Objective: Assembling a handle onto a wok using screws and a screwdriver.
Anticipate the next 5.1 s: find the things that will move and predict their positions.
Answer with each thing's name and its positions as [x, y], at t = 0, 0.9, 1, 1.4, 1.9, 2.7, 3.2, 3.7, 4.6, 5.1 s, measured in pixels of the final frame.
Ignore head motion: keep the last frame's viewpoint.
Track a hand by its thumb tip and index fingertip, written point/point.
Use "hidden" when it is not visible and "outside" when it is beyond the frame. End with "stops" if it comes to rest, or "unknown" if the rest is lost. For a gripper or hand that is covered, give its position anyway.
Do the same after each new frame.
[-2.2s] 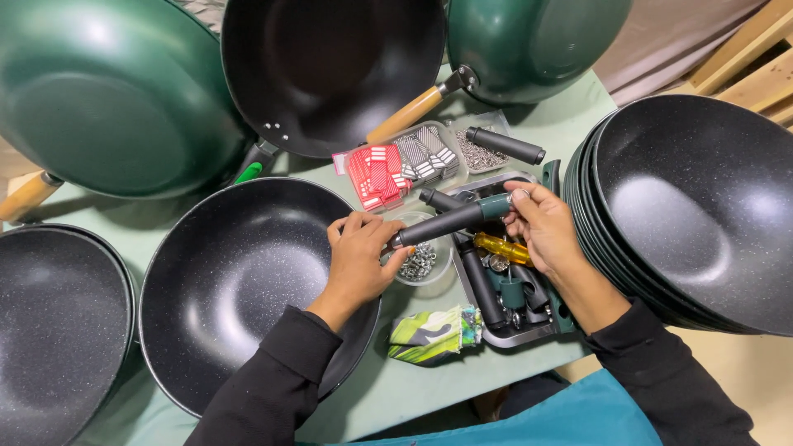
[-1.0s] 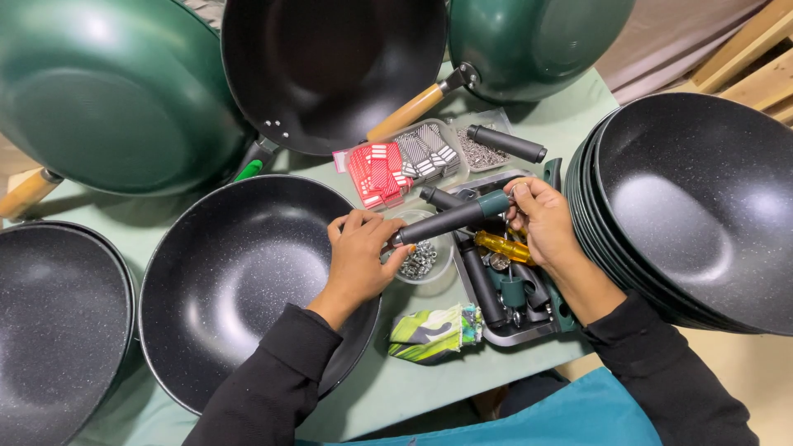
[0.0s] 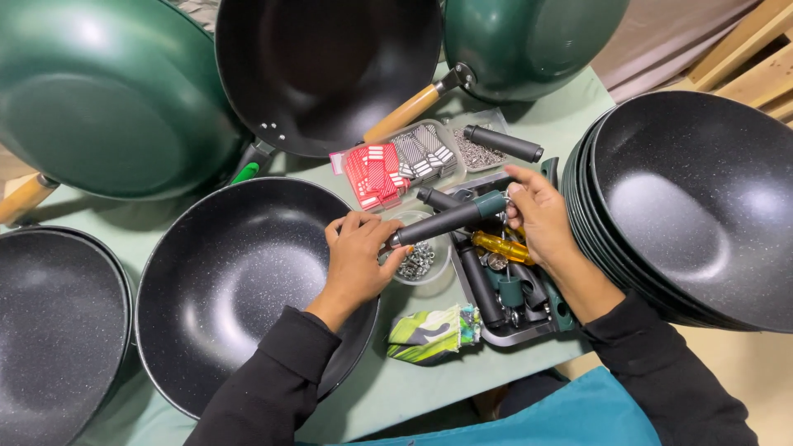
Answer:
right hand: [513, 186]/[508, 168] [518, 192]/[519, 183] [522, 190]/[519, 182] [518, 197]/[517, 176] [513, 191]/[514, 179] [512, 190]/[505, 183] [513, 192]/[508, 172] [508, 193]/[508, 173] [509, 203]/[509, 175] [511, 189]/[503, 187]

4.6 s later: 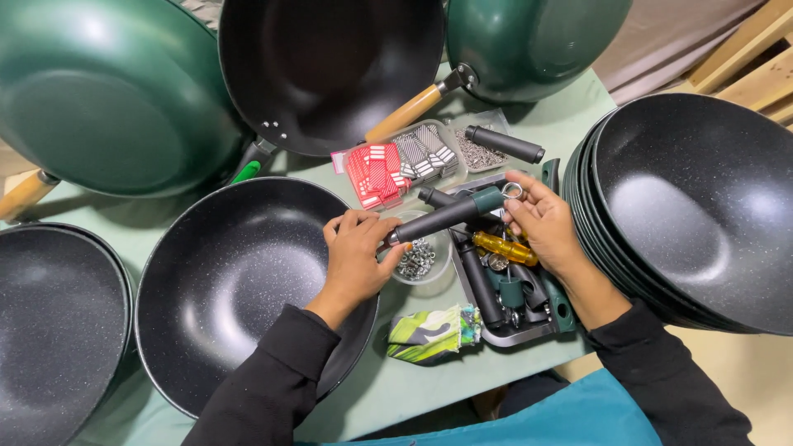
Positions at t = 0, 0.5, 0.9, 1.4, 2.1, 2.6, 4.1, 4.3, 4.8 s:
right hand: [511, 202]/[511, 175] [513, 189]/[505, 186] [511, 198]/[512, 175] [513, 191]/[506, 180] [512, 196]/[509, 181] [511, 190]/[507, 180] [507, 187]/[510, 179] [515, 187]/[508, 180] [513, 192]/[505, 186]

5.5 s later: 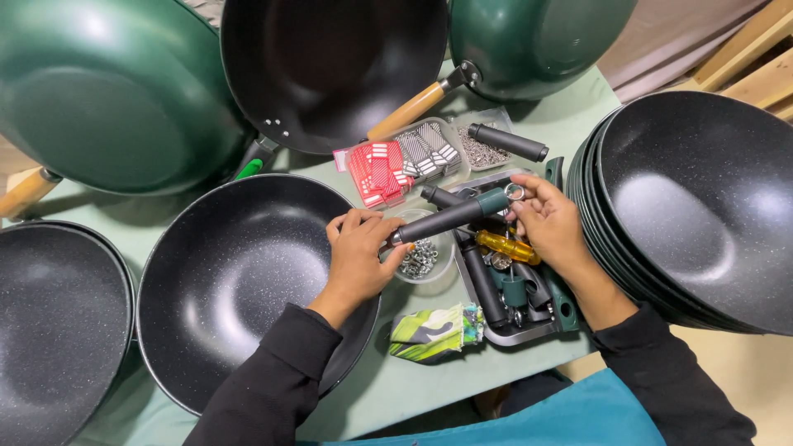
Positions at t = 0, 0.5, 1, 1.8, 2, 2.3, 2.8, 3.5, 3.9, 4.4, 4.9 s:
metal ring screw: [514, 192] [515, 198] [517, 198] [513, 200] [516, 199] [512, 203] stops
right hand: [517, 204]/[515, 176] [517, 191]/[513, 199] [517, 210]/[516, 183] [519, 194]/[509, 186] [516, 211]/[514, 183] [519, 198]/[509, 191] [514, 193]/[518, 187] [514, 207]/[509, 185] [516, 201]/[513, 210] [519, 208]/[513, 196] [514, 212]/[510, 197]

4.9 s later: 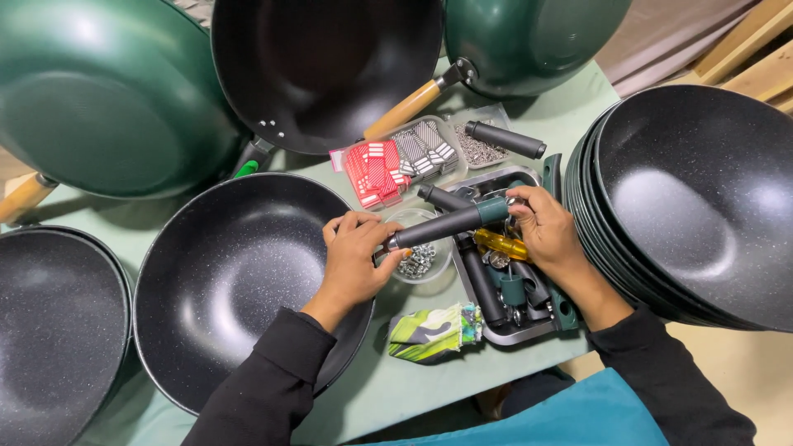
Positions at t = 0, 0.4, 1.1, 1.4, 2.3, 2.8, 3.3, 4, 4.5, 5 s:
black handle with green cap: [451, 223] [451, 224] [451, 229] [451, 230] [453, 274] [460, 279] stops
metal ring screw: [513, 202] [512, 204] [511, 201] [510, 201] [523, 252] [531, 283] stops
left hand: [407, 252]/[400, 230] [406, 253]/[400, 229] [405, 255]/[399, 233] [406, 257]/[399, 235] [407, 288]/[404, 262] [409, 285]/[405, 266] [446, 179]/[446, 175] [462, 164]/[468, 144] [462, 152]/[469, 138] [446, 127]/[452, 113]
right hand: [513, 208]/[509, 194] [512, 205]/[507, 205] [512, 197]/[518, 218] [511, 197]/[519, 224] [501, 264]/[537, 283] [475, 169]/[478, 166] [476, 137]/[476, 142] [488, 137]/[487, 142] [488, 131]/[489, 135] [454, 123]/[457, 124]

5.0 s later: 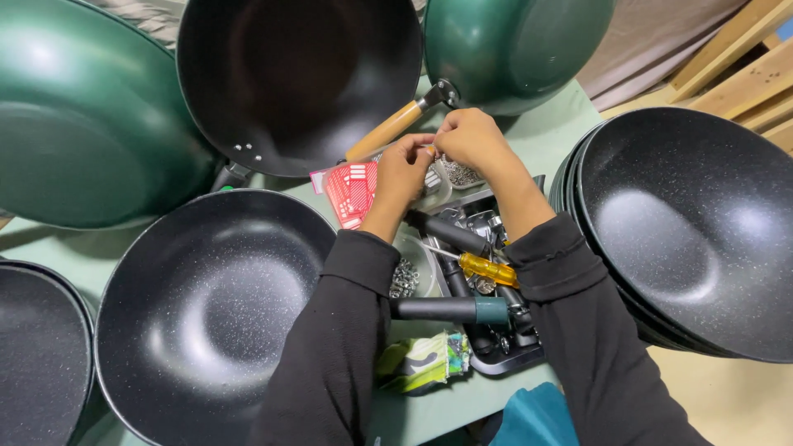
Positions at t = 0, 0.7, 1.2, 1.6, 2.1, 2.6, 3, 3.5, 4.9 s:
red striped tag: hidden hidden hidden hidden hidden [374, 190] [373, 184] [371, 200] [391, 314]
small metal ball chain: [434, 154] [379, 157] hidden hidden hidden hidden hidden hidden [417, 288]
left hand: [430, 152]/[436, 138] [373, 164]/[380, 149] [366, 195]/[359, 182] [369, 199]/[351, 178] [367, 192]/[351, 177] [359, 181]/[357, 177] [358, 174]/[359, 174] [365, 198]/[366, 191] [382, 297]/[374, 268]
right hand: [438, 149]/[441, 149] [400, 158]/[388, 161] [378, 193]/[376, 194] [377, 200]/[373, 196] [380, 194]/[374, 190] [379, 180]/[373, 176] [381, 170]/[374, 164] [380, 190]/[373, 174] [445, 308]/[429, 292]

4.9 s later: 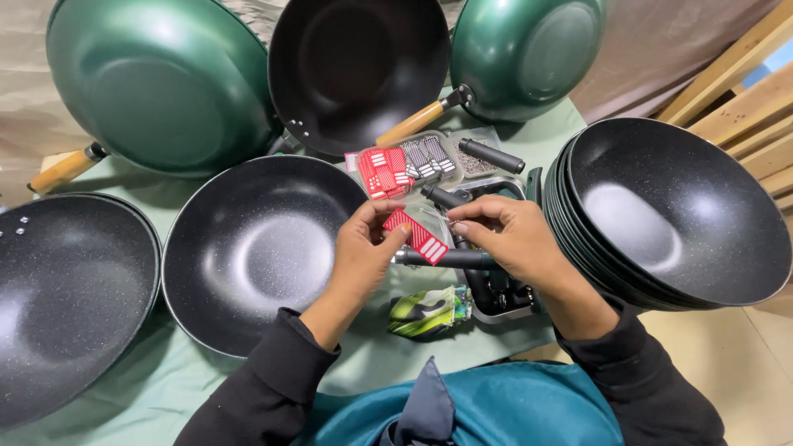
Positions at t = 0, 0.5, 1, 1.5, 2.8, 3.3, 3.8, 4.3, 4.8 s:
red striped tag: [416, 237] [431, 259] [438, 267] [485, 247] [484, 235] [485, 233] [482, 233] [484, 233] [490, 240]
small metal ball chain: [439, 217] [492, 220] [505, 236] [515, 236] [513, 232] [512, 232] [512, 230] [511, 232] [520, 239]
left hand: [409, 226]/[404, 204] [428, 244]/[431, 225] [440, 246]/[456, 234] [504, 252]/[501, 240] [507, 236]/[508, 233] [506, 239]/[508, 231] [503, 237]/[507, 226] [506, 234]/[508, 225] [509, 244]/[515, 236]
right hand: [460, 229]/[449, 215] [508, 224]/[503, 216] [519, 240]/[512, 235] [531, 230]/[526, 226] [522, 236]/[521, 229] [519, 235]/[517, 226] [523, 233]/[519, 227] [517, 234]/[516, 228] [537, 221]/[534, 213]

